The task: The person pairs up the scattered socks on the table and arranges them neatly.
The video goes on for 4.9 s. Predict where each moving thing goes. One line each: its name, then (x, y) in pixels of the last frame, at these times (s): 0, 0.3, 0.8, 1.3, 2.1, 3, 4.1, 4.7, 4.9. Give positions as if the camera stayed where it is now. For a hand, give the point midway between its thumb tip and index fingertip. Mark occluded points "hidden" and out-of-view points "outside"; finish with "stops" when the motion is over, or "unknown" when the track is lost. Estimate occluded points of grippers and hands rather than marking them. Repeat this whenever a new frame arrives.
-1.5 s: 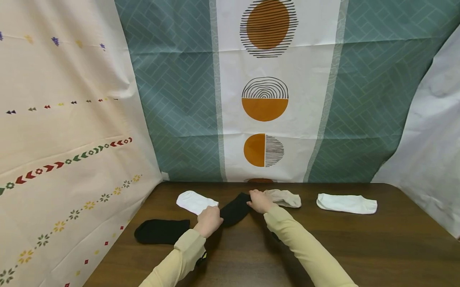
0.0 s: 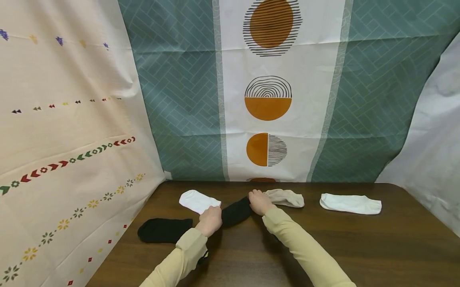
black ankle sock: (236, 211) (237, 212) (238, 214) (243, 216) (253, 217) (266, 218) (281, 219) (287, 219) (287, 219)
left hand: (215, 220) (215, 220) (214, 214) (218, 210) (225, 209) (238, 207) (252, 211) (256, 213) (257, 213)
right hand: (248, 203) (247, 203) (248, 202) (254, 202) (264, 203) (279, 204) (296, 206) (302, 210) (303, 211)

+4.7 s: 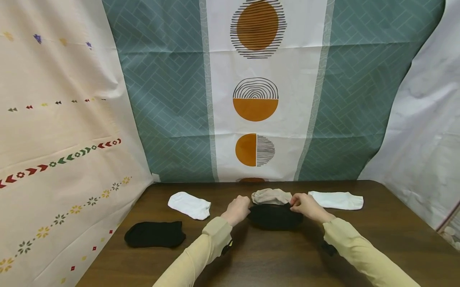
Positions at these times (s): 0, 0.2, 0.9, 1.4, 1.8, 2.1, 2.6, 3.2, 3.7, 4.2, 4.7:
left hand: (246, 212) (247, 213) (247, 214) (247, 215) (248, 214) (247, 212) (239, 210) (229, 209) (220, 210) (209, 212) (195, 213)
right hand: (290, 208) (291, 209) (294, 212) (295, 214) (295, 214) (294, 210) (287, 204) (274, 204) (264, 206) (250, 208) (237, 212)

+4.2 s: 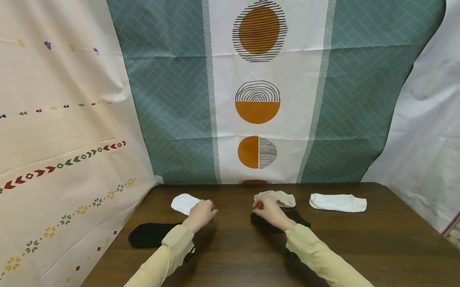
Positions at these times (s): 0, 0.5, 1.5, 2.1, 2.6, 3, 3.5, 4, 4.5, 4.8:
black ankle sock: (154, 234) (154, 234) (154, 234) (154, 234) (154, 234) (157, 233) (158, 234) (160, 237) (162, 238) (168, 237)
left hand: (211, 213) (198, 214) (172, 216) (157, 219) (144, 222) (140, 223) (137, 228) (134, 226) (140, 224) (145, 224)
right hand: (252, 210) (240, 214) (214, 225) (199, 231) (188, 234) (184, 236) (180, 237) (181, 238) (185, 238) (190, 236)

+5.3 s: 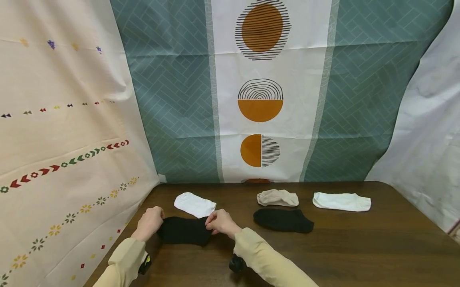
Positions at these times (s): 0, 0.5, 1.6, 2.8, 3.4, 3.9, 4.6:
black ankle sock: (183, 230) (193, 227) (218, 217) (241, 210) (252, 209) (260, 208) (271, 210)
left hand: (158, 221) (166, 217) (192, 206) (214, 203) (226, 201) (233, 200) (241, 201)
right hand: (204, 228) (213, 224) (237, 213) (261, 207) (270, 205) (279, 203) (290, 207)

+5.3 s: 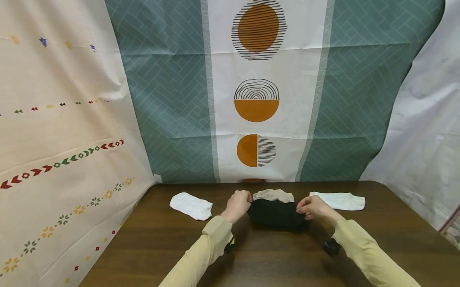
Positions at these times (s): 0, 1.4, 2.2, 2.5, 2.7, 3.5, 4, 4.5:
left hand: (247, 203) (250, 208) (248, 212) (249, 213) (250, 211) (241, 206) (225, 203) (215, 204)
right hand: (296, 212) (299, 216) (299, 217) (298, 217) (299, 216) (298, 209) (293, 205) (279, 203)

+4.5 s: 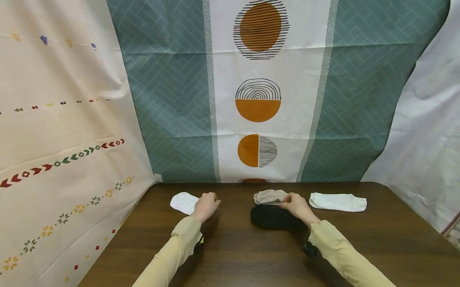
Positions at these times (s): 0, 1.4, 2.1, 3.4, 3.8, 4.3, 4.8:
white ankle sock: (185, 203) (185, 203) (185, 203) (193, 206) (193, 206) stops
left hand: (215, 204) (184, 204) (174, 204) (168, 200) (169, 201) (170, 202) (171, 206)
right hand: (280, 204) (237, 210) (221, 218) (208, 219) stops

